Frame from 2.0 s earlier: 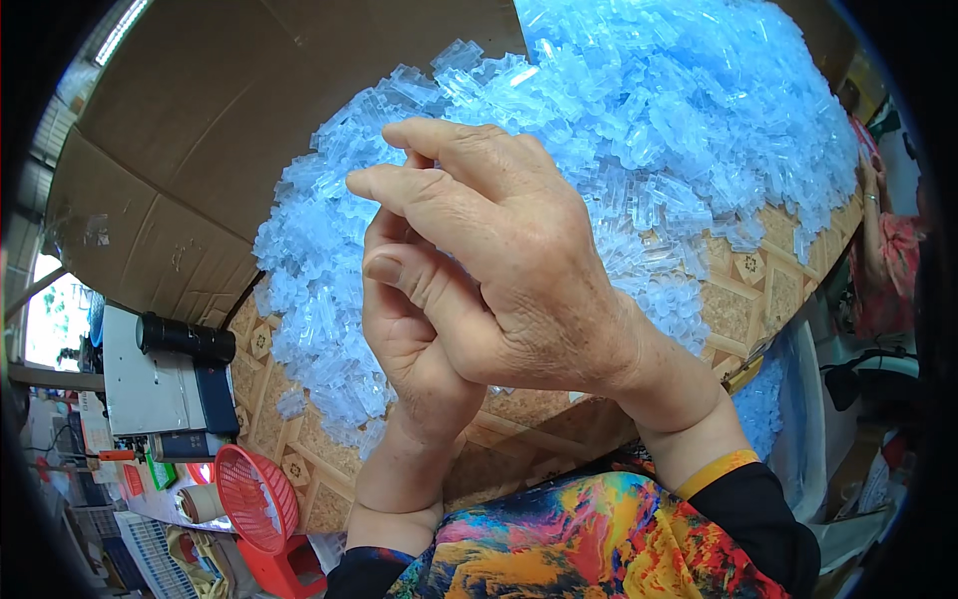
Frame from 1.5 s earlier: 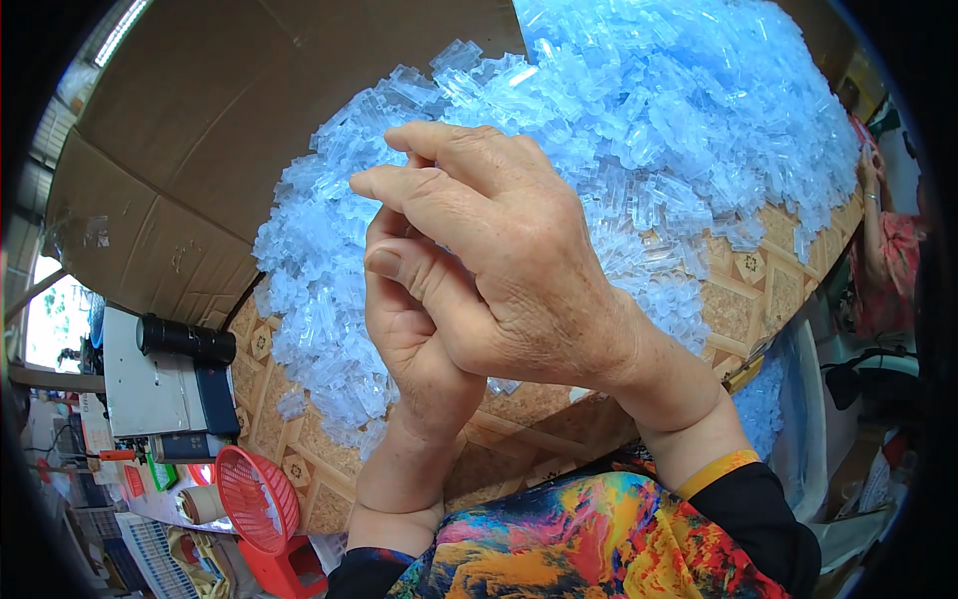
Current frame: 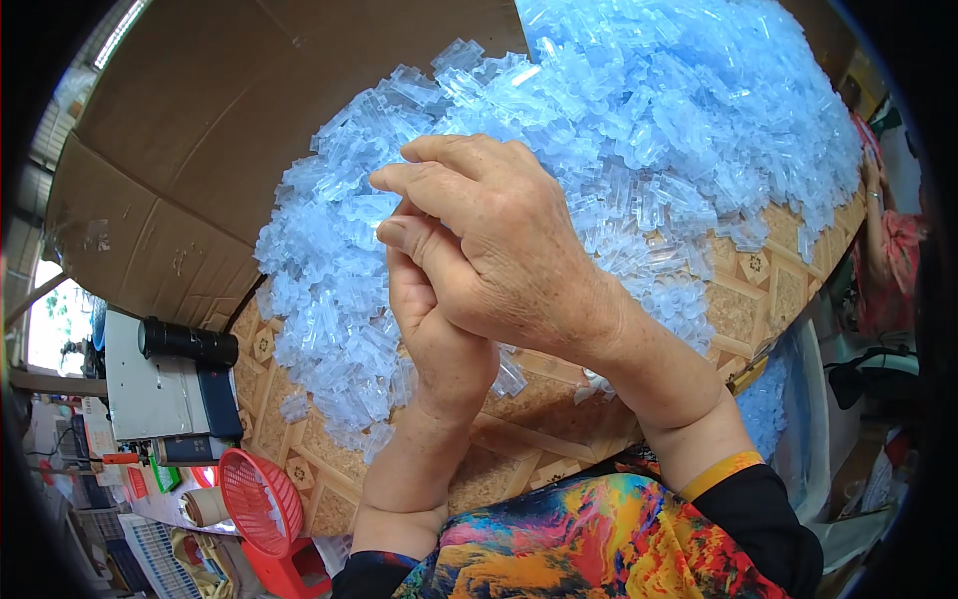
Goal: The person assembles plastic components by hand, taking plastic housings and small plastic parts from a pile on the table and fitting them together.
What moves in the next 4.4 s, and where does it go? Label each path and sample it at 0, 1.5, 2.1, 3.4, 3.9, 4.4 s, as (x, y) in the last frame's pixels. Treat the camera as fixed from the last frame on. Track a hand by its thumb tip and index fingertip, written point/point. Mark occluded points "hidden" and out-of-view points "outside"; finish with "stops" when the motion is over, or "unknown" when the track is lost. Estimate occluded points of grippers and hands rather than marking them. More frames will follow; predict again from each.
translucent plastic housing half: hidden (446, 228) (387, 256) (476, 236) (487, 221) (461, 238)
translucent plastic housing half: hidden (485, 242) (405, 209) (516, 194) (496, 195) (471, 223)
left hand: (404, 237)/(432, 188) (454, 279)/(412, 178) (362, 288)/(375, 189) (514, 300)/(397, 180) (545, 306)/(420, 177) (505, 299)/(421, 207)
right hand: (405, 231)/(389, 186) (428, 227)/(393, 191) (376, 309)/(347, 234) (521, 90)/(425, 121) (507, 104)/(430, 105) (465, 153)/(413, 143)

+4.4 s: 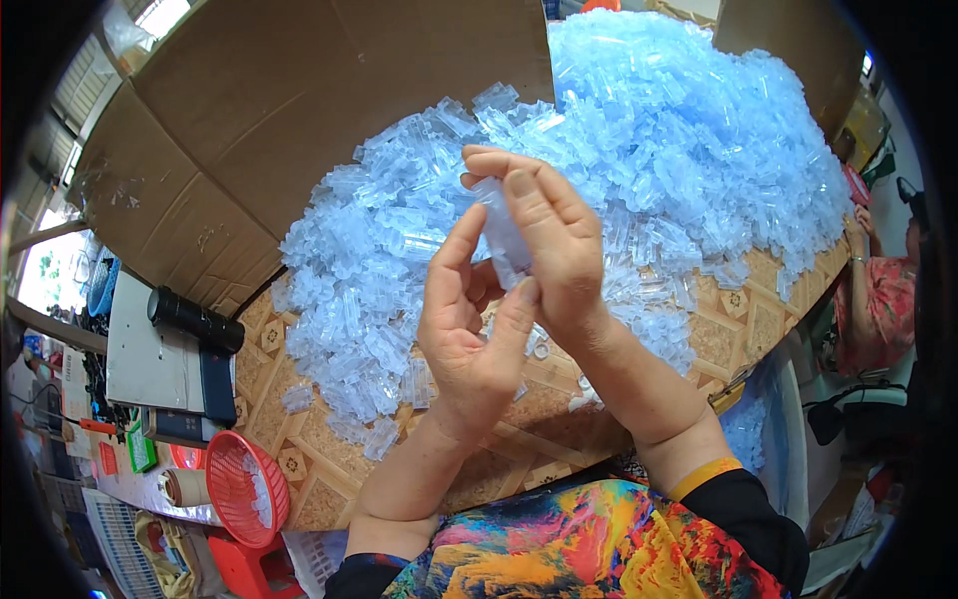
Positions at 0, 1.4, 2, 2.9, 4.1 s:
translucent plastic housing half: (501, 240) (494, 410) (491, 412) (494, 419) (526, 447)
translucent plastic housing half: (512, 228) (524, 400) (527, 403) (535, 406) (544, 444)
left hand: (530, 290)/(472, 212) (508, 427)/(480, 389) (504, 426)/(484, 388) (507, 434)/(487, 397) (541, 485)/(506, 409)
right hand: (516, 174)/(474, 161) (527, 378)/(519, 359) (535, 407)/(521, 384) (534, 416)/(535, 383) (541, 480)/(548, 409)

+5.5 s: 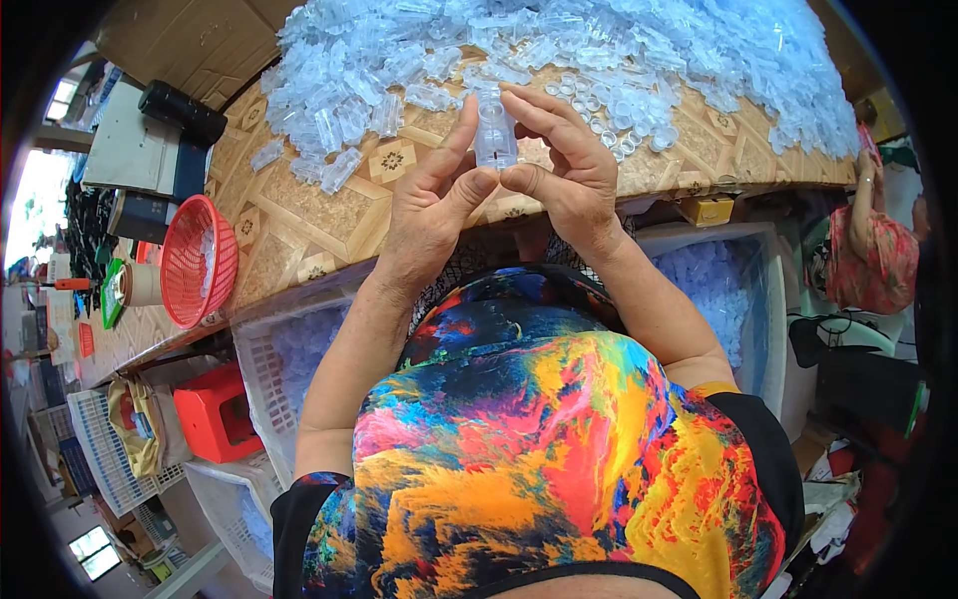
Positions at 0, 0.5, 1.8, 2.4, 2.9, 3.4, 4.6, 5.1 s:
right hand: (496, 175)/(506, 97) (500, 174)/(505, 99) (504, 169)/(514, 93) (503, 174)/(515, 97) (504, 176)/(506, 104) (505, 178)/(509, 106) (499, 183)/(498, 114) (501, 184)/(498, 120)

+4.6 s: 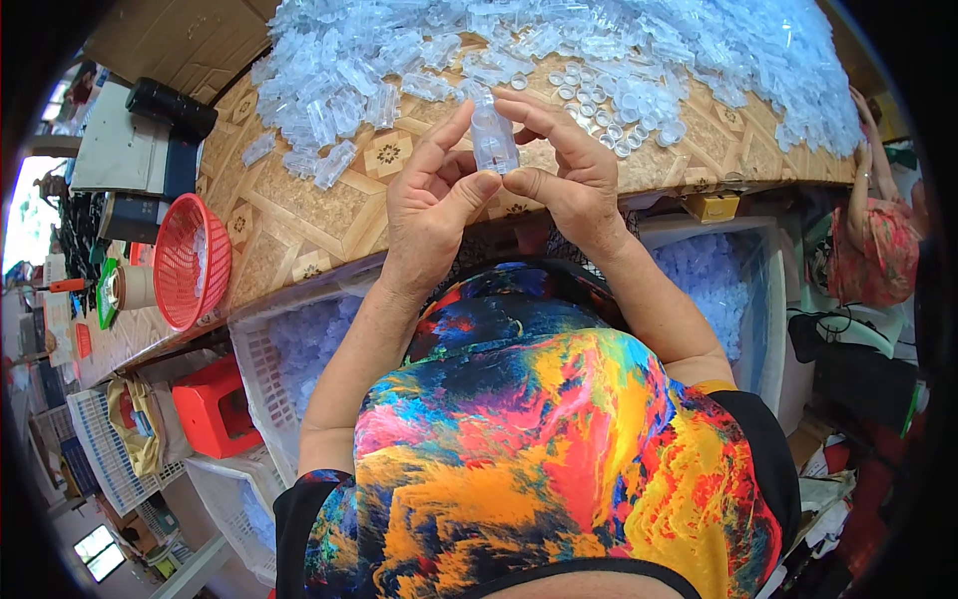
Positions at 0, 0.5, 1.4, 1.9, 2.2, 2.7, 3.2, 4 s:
translucent plastic housing half: (503, 135) (504, 141) (498, 144) (502, 142) (496, 143) (496, 147) (499, 147) (490, 150)
left hand: (496, 175)/(469, 104) (496, 178)/(468, 108) (492, 181)/(465, 112) (495, 178)/(468, 112) (490, 177)/(465, 116) (483, 175)/(466, 120) (478, 171)/(472, 126) (471, 170)/(468, 127)
right hand: (502, 180)/(502, 107) (504, 180)/(501, 113) (498, 185)/(492, 120) (504, 181)/(500, 112) (501, 183)/(497, 119) (494, 182)/(493, 117) (491, 181)/(499, 112) (480, 184)/(492, 113)

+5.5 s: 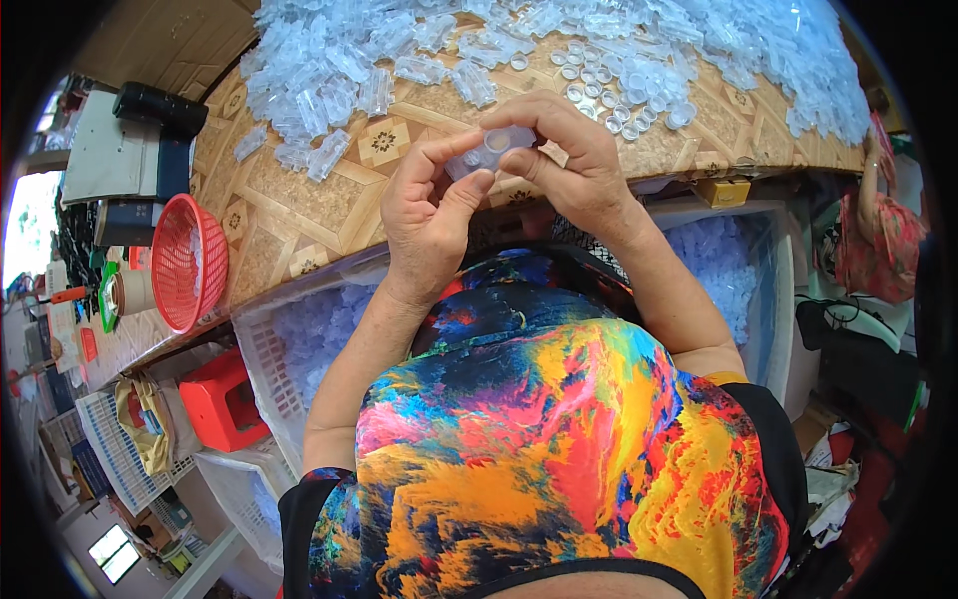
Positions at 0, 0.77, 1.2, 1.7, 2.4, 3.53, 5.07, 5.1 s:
translucent plastic housing half: (485, 153) (453, 154) (441, 160) (453, 168) stops
translucent plastic housing half: (494, 147) (461, 151) (449, 159) (462, 167) stops
left hand: (489, 175)/(478, 140) (421, 140)/(445, 138) (406, 131)/(437, 138) (417, 138)/(444, 138) (419, 140)/(446, 137) (421, 141)/(437, 141) (426, 138)/(445, 143) (426, 138)/(445, 144)
right hand: (502, 154)/(497, 121) (483, 169)/(487, 148) (555, 100)/(552, 84) (516, 97)/(515, 73) (519, 100)/(513, 90) (474, 156)/(461, 142) stops

